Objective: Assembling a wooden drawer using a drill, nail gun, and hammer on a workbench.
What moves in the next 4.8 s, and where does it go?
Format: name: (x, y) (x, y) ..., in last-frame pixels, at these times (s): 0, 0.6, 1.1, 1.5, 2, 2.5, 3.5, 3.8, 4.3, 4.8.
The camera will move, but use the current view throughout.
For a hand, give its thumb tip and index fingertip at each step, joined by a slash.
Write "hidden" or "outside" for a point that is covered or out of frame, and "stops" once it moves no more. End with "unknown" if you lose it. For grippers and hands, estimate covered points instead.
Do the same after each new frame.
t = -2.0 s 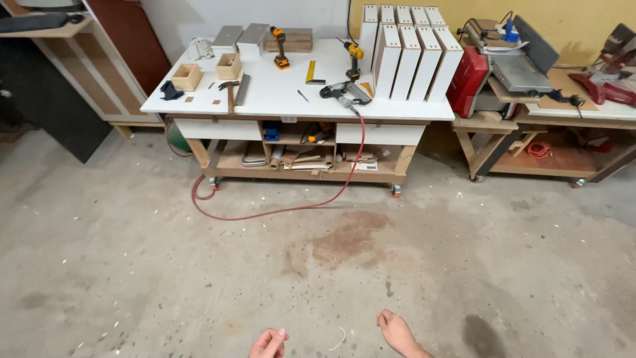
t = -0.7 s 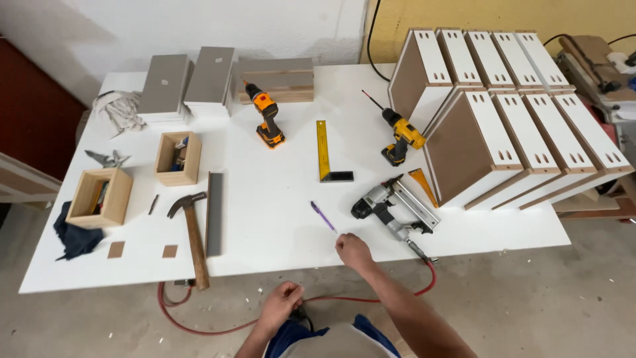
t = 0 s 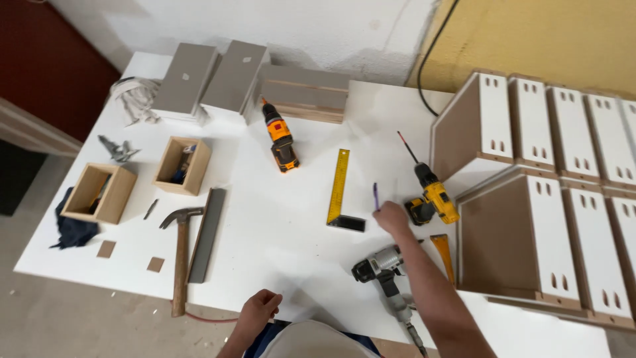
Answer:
white wooden drawer: (519, 239) (519, 239) (513, 230) (522, 231) (553, 302) (347, 349) (259, 317) (269, 321) stops
small brown square wood piece: (155, 265) (155, 265) (155, 265) (155, 265) (155, 265) (155, 265) (159, 269) (160, 270) (184, 318) outside
left hand: (280, 298)/(279, 306) (275, 297)/(274, 305) (355, 254)/(349, 262) (348, 278)/(346, 285) (333, 323)/(329, 319) outside/(263, 338) (167, 262)/(161, 248) (170, 263)/(164, 264) (159, 274)/(143, 278) outside
right hand: (374, 213)/(379, 220) (374, 264)/(377, 268) (522, 241)/(566, 240) (527, 239)/(564, 236) (580, 330)/(584, 325) outside (252, 344)/(254, 352) outside (338, 202)/(342, 196) (279, 145)/(282, 137)

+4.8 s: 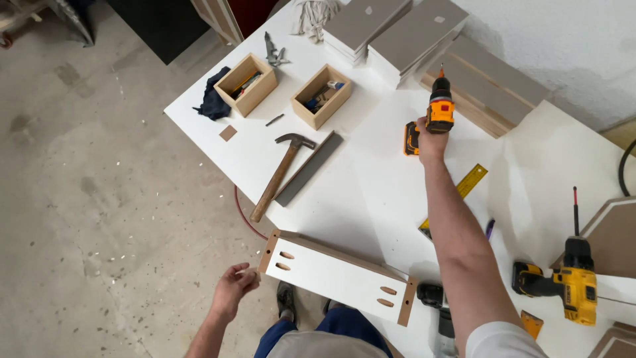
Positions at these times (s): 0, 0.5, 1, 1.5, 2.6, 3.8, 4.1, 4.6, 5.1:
white wooden drawer: (338, 275) (338, 275) (338, 275) (338, 275) (336, 277) (344, 271) (343, 273) (336, 278) (332, 263)
orange cordless drill: (432, 117) (503, 311) outside outside (313, 338) (304, 317) (307, 315) (306, 317) (315, 335)
small brown square wood piece: (254, 277) (302, 283) (316, 249) hidden hidden hidden hidden hidden hidden
left hand: (252, 271)/(249, 266) (302, 279)/(297, 279) (317, 268)/(314, 264) (328, 276)/(315, 249) (295, 267)/(284, 251) (297, 264)/(286, 246) (297, 266)/(286, 247) (295, 267)/(285, 249) (292, 251)/(284, 236)
right hand: (420, 118)/(427, 113) (480, 291)/(506, 285) outside outside (305, 332)/(316, 339) (282, 303)/(309, 301) (284, 297)/(307, 295) (282, 303)/(307, 295) (299, 338)/(314, 338)

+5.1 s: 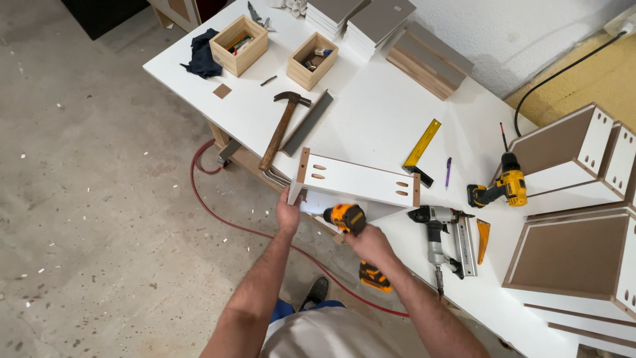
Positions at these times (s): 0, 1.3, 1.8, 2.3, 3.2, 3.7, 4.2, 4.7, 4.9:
white wooden drawer: (356, 184) (332, 187) (334, 191) (335, 191) (335, 192) (336, 192) (342, 189) (358, 187) (361, 183)
orange cordless drill: (356, 237) (400, 291) (399, 292) (403, 292) (397, 299) (397, 299) (395, 286) (393, 257) (398, 249)
left hand: (301, 196)/(290, 186) (359, 219)/(355, 210) (345, 219)/(347, 219) (350, 213)/(348, 201) (340, 217)/(343, 205) (341, 215)/(347, 203) (336, 214)/(346, 202) (329, 224)/(342, 212) (329, 231)/(344, 220)
right hand: (341, 244)/(350, 247) (392, 292)/(391, 291) (390, 297)/(390, 293) (394, 295)/(395, 301) (389, 305)/(390, 303) (389, 305)/(391, 303) (387, 290)/(387, 288) (388, 255)/(392, 261) (383, 244)/(392, 249)

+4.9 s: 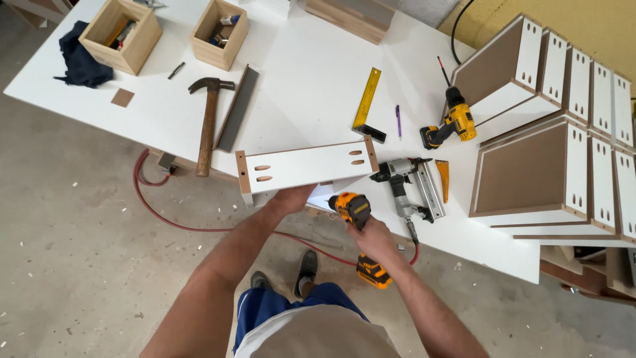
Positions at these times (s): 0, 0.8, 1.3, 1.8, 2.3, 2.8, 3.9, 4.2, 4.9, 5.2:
white wooden drawer: (307, 169) (300, 174) (297, 172) (294, 173) (292, 170) (298, 177) (310, 180) (310, 180) (296, 191) (298, 192)
orange cordless drill: (360, 229) (344, 227) (341, 223) (339, 222) (341, 221) (361, 289) (460, 290) (382, 255) (300, 236) (297, 236)
left hand: (289, 227)/(302, 210) (297, 200)/(314, 184) (297, 199)/(315, 184) (298, 202)/(315, 184) (304, 196)/(317, 177) (310, 202)/(317, 191) (377, 255)/(373, 256) (268, 235)/(223, 194) (252, 246)/(234, 200) (254, 246)/(234, 201)
right hand: (343, 229)/(354, 230) (325, 201)/(333, 210) (322, 200)/(330, 210) (321, 196)/(329, 203) (324, 194)/(330, 203) (348, 287)/(353, 300) (452, 296)/(452, 297) (374, 258)/(376, 253) (273, 232)/(289, 222) (268, 232)/(284, 222)

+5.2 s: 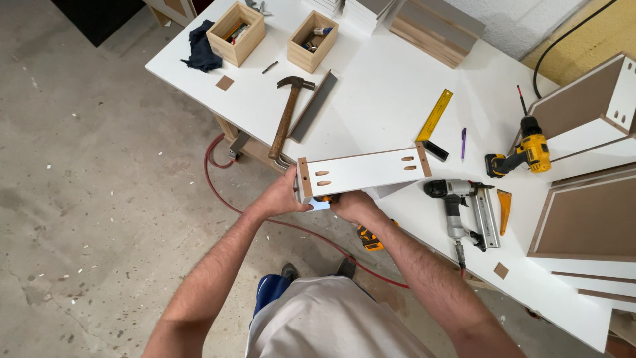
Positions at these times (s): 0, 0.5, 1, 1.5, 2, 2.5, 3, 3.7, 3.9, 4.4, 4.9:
white wooden drawer: (362, 174) (362, 177) (365, 176) (364, 173) (363, 174) (349, 170) (330, 183) (329, 189) stops
orange cordless drill: (351, 217) (352, 218) (352, 217) (352, 216) (352, 215) (363, 214) (374, 225) (379, 233) stops
left hand: (313, 214)/(303, 171) (314, 215)/(303, 173) (315, 213)/(304, 172) (316, 213)/(303, 171) (315, 212)/(303, 172) (300, 211)/(289, 167) (287, 218)/(273, 176) (290, 232)/(271, 195) (289, 235)/(269, 201) (292, 233)/(272, 201) (299, 237)/(277, 201)
right hand: (326, 206)/(340, 203) (325, 208)/(339, 206) (326, 208)/(342, 210) (329, 208)/(343, 218) (329, 206)/(343, 217) (348, 212)/(358, 212) (356, 211)/(364, 216) (356, 210)/(365, 217) (357, 209)/(365, 217) (359, 207)/(366, 214) (355, 205)/(362, 211)

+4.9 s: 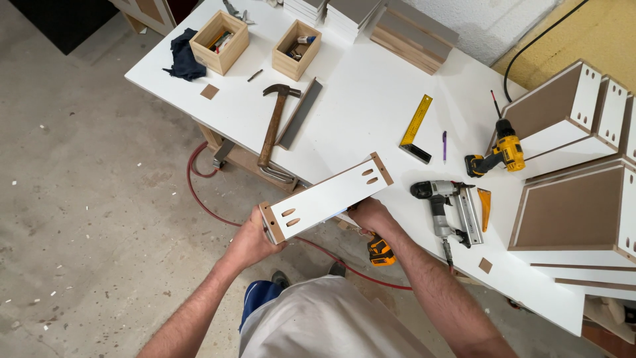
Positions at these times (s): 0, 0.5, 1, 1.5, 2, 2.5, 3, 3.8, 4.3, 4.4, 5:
white wooden drawer: (325, 198) (327, 199) (327, 199) (326, 198) (314, 196) (328, 223) (362, 281) outside (331, 249) (355, 210) (412, 135)
orange cordless drill: (377, 239) (375, 239) (376, 238) (389, 256) (522, 286) (516, 231) (527, 227) stops
left hand: (297, 246)/(273, 211) (289, 247)/(265, 216) (290, 247)/(266, 215) (293, 246)/(270, 218) (301, 241)/(279, 209) (341, 288)/(322, 285) outside/(300, 342) outside (310, 313)/(276, 272) (336, 277)/(303, 243) (357, 142)/(330, 94)
right hand: (349, 210)/(355, 216) (348, 211)/(356, 215) (348, 214)/(356, 217) (376, 255)/(382, 269) (513, 278)/(521, 276) (510, 229)/(518, 228) (508, 257)/(523, 261) outside/(300, 325) (389, 284)/(384, 266) (398, 254)/(372, 233) (413, 125)/(413, 131)

